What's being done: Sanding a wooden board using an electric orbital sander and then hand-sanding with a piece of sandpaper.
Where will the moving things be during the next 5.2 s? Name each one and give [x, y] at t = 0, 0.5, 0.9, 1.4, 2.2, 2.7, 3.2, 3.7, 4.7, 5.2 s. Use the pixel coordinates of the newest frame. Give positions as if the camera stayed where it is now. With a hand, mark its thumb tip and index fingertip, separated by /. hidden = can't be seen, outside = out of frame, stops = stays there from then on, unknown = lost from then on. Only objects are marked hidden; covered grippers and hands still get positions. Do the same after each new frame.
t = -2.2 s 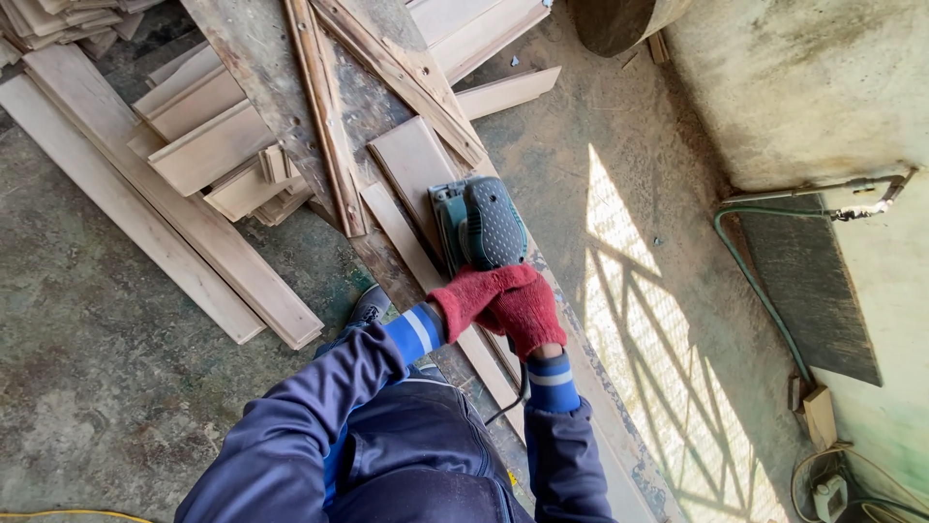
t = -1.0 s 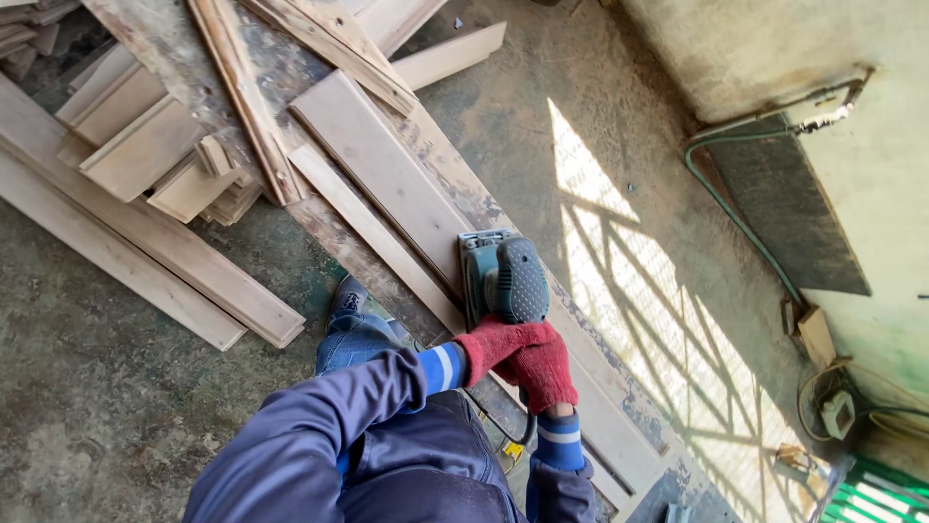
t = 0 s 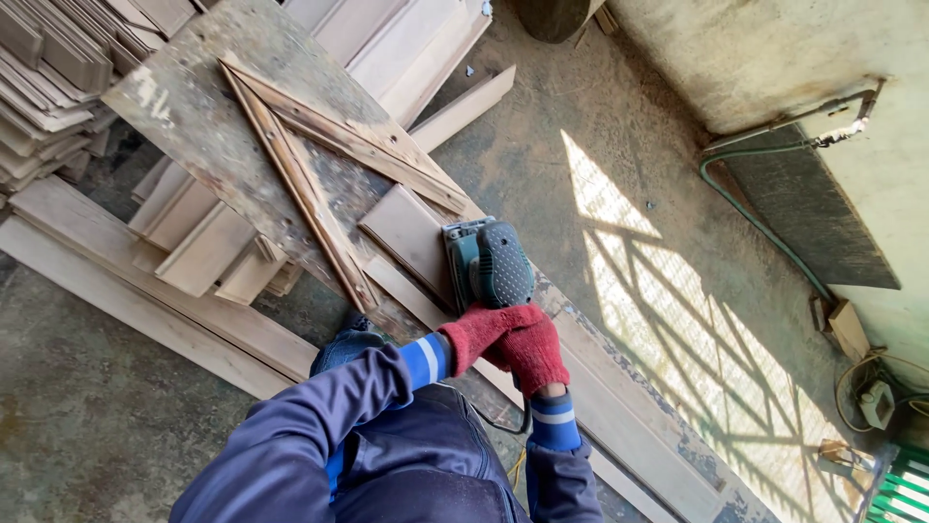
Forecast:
teal electric orbital sander: [492, 267] [426, 208] [474, 251] [567, 331] [463, 242] [416, 214] [498, 279] [571, 350] [499, 276] [414, 203]
left hand: [541, 312]/[520, 318] [482, 241]/[468, 248] [522, 293]/[505, 297] [607, 398]/[579, 388] [512, 281]/[493, 285] [476, 252]/[463, 255] [553, 334]/[530, 325] [605, 412]/[574, 402] [553, 321]/[527, 326] [471, 231]/[456, 236]
right hand: [488, 321]/[510, 313] [443, 260]/[467, 258] [478, 307]/[500, 303] [534, 387]/[552, 381] [464, 307]/[485, 301] [441, 282]/[463, 280] [494, 342]/[512, 338] [545, 400]/[560, 392] [504, 339]/[515, 323] [449, 271]/[465, 257]

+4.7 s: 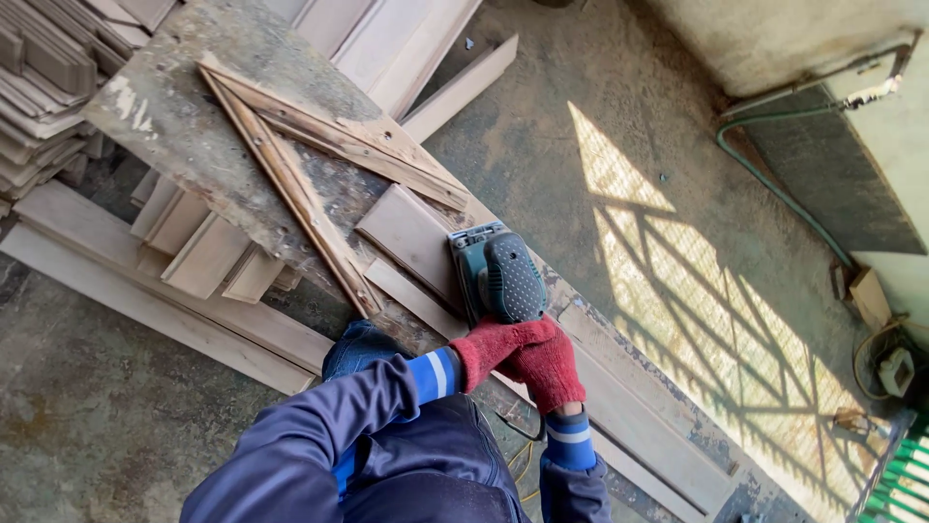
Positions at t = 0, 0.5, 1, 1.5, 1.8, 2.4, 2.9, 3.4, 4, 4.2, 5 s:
teal electric orbital sander: [502, 278] [412, 204] [481, 255] [577, 342] [597, 374] [488, 289] [401, 223] [484, 284] [590, 382] [584, 387] [539, 368]
left hand: [558, 327]/[532, 327] [472, 236]/[457, 236] [538, 296]/[518, 296] [615, 410]/[601, 407] [633, 445]/[616, 438] [546, 323]/[518, 317] [469, 249]/[455, 248] [540, 317]/[520, 311] [631, 450]/[606, 460] [508, 364]/[510, 369] [421, 259]/[402, 214]
right hand: [508, 342]/[520, 324] [450, 274]/[468, 257] [491, 321]/[512, 303] [568, 404]/[582, 392] [581, 433]/[592, 425] [507, 349]/[514, 328] [451, 282]/[455, 255] [508, 343]/[509, 320] [583, 438]/[591, 443] [573, 439]/[592, 434] [544, 433]/[558, 409]

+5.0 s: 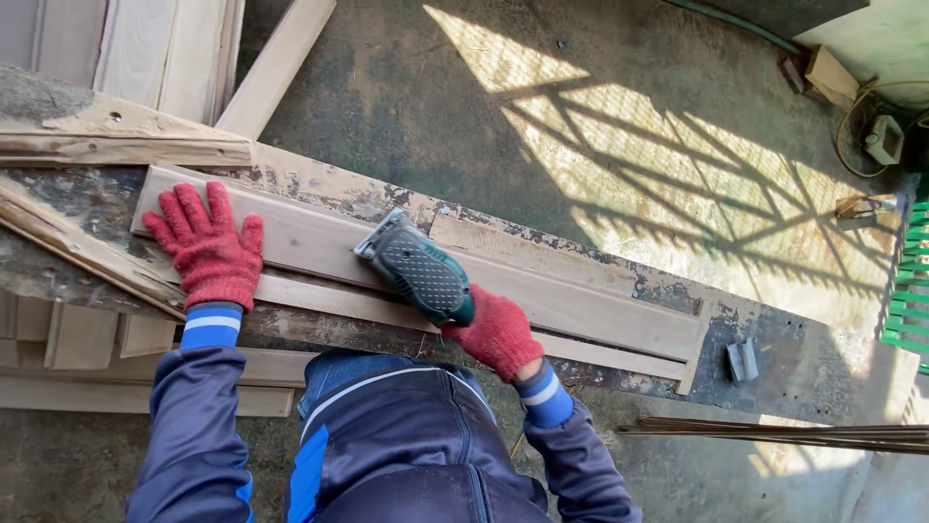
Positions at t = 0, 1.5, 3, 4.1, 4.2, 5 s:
teal electric orbital sander: [417, 270] [498, 277] [642, 324] [433, 270] [404, 264] [509, 294]
left hand: [256, 219]/[211, 182] [572, 340]/[551, 326] [701, 370]/[701, 374] [494, 288]/[499, 300] [468, 278]/[475, 289] [568, 308]/[566, 324]
right hand: [444, 329]/[457, 303] [520, 325]/[535, 301] [666, 373]/[667, 357] [473, 288]/[472, 286] [452, 278]/[450, 273] [555, 323]/[547, 316]

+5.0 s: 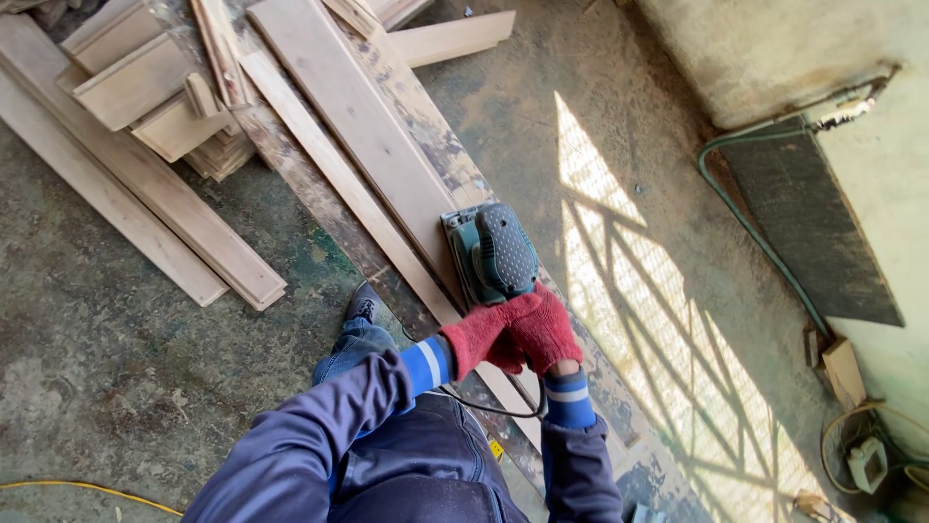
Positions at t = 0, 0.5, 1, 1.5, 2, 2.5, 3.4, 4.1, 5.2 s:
teal electric orbital sander: [495, 256] [569, 364] [566, 356] [475, 244] [338, 82] [320, 21] [429, 149] [329, 15] [424, 144]
left hand: [539, 297]/[525, 327] [608, 425]/[585, 449] [525, 380]/[521, 401] [395, 278]/[400, 298] [356, 232]/[361, 252] [345, 222]/[347, 240] [353, 223]/[349, 233] [342, 219]/[345, 234] [352, 219]/[335, 225]
right hand: [519, 299]/[514, 299] [567, 427]/[578, 419] [558, 408]/[573, 400] [472, 294]/[486, 292] [337, 137]/[362, 145] [322, 79]/[350, 82] [419, 198]/[438, 199] [330, 74]/[355, 78] [412, 194]/[434, 189]

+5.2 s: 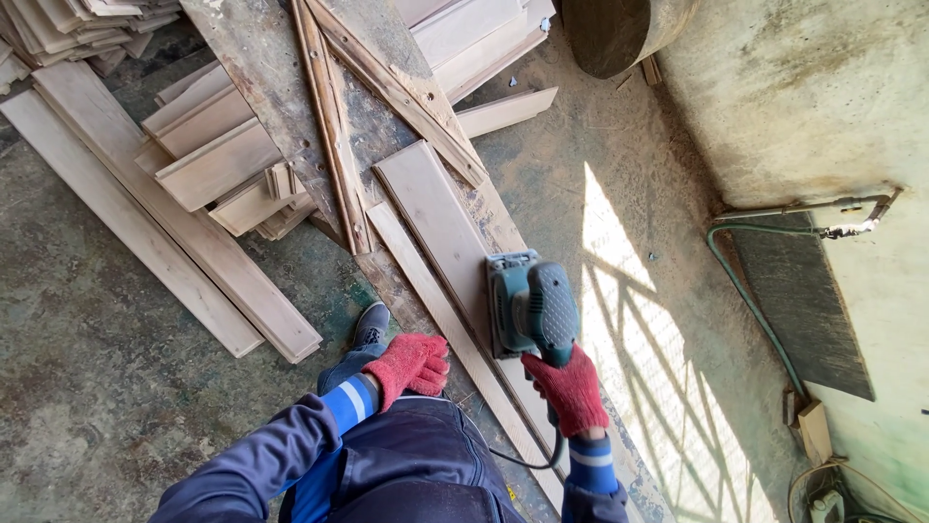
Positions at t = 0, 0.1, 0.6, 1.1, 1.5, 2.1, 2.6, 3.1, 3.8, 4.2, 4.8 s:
teal electric orbital sander: [534, 307] [519, 290] [457, 218] [521, 292] [557, 378] [621, 487] [567, 429] [597, 481] outside outside outside
left hand: [445, 349]/[429, 356] [443, 346]/[437, 355] [433, 340]/[433, 353] [449, 353]/[448, 363] [493, 409]/[487, 415] outside [601, 504]/[577, 483] outside outside outside outside
right hand: [524, 361]/[539, 349] [506, 336]/[525, 335] [453, 265]/[475, 268] [505, 327]/[524, 334] [541, 418]/[559, 415] outside [581, 492]/[567, 464] outside/[585, 520] outside outside outside

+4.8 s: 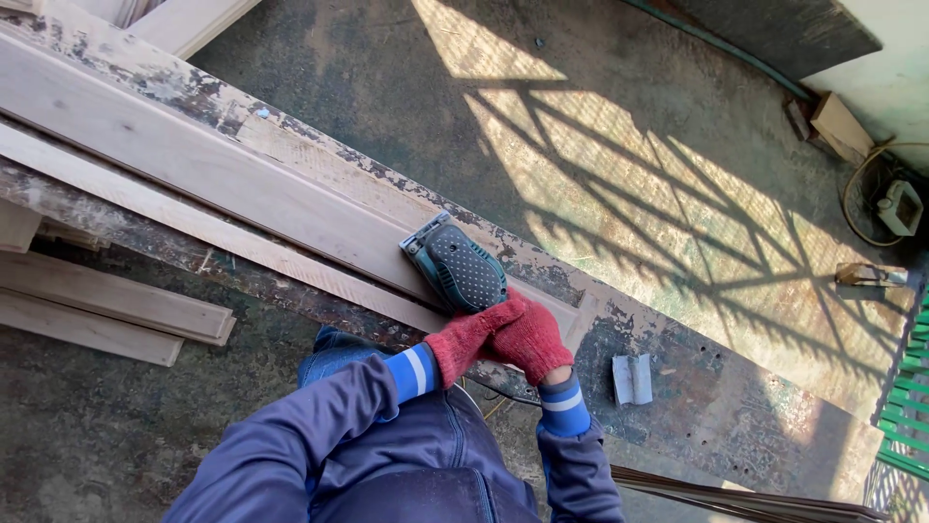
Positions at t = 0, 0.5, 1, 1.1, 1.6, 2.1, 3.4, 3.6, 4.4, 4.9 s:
teal electric orbital sander: [457, 266] [430, 268] [541, 307] [559, 310] [556, 298] [444, 283] [504, 290] [463, 285] [586, 312] [525, 296]
left hand: [549, 313]/[522, 308] [507, 303]/[502, 306] [596, 369]/[578, 359] [616, 375]/[589, 373] [608, 361]/[580, 357] [525, 323]/[492, 326] [581, 335]/[544, 328] [556, 329]/[518, 317] [644, 376]/[607, 374] [595, 363]/[559, 343]
right hand: [491, 311]/[489, 301] [472, 308]/[463, 300] [542, 361]/[557, 352] [550, 367]/[571, 359] [560, 358]/[569, 352] [485, 337]/[489, 323] [527, 348]/[530, 341] [492, 338]/[498, 324] [573, 367]/[581, 367] [524, 353]/[538, 351]

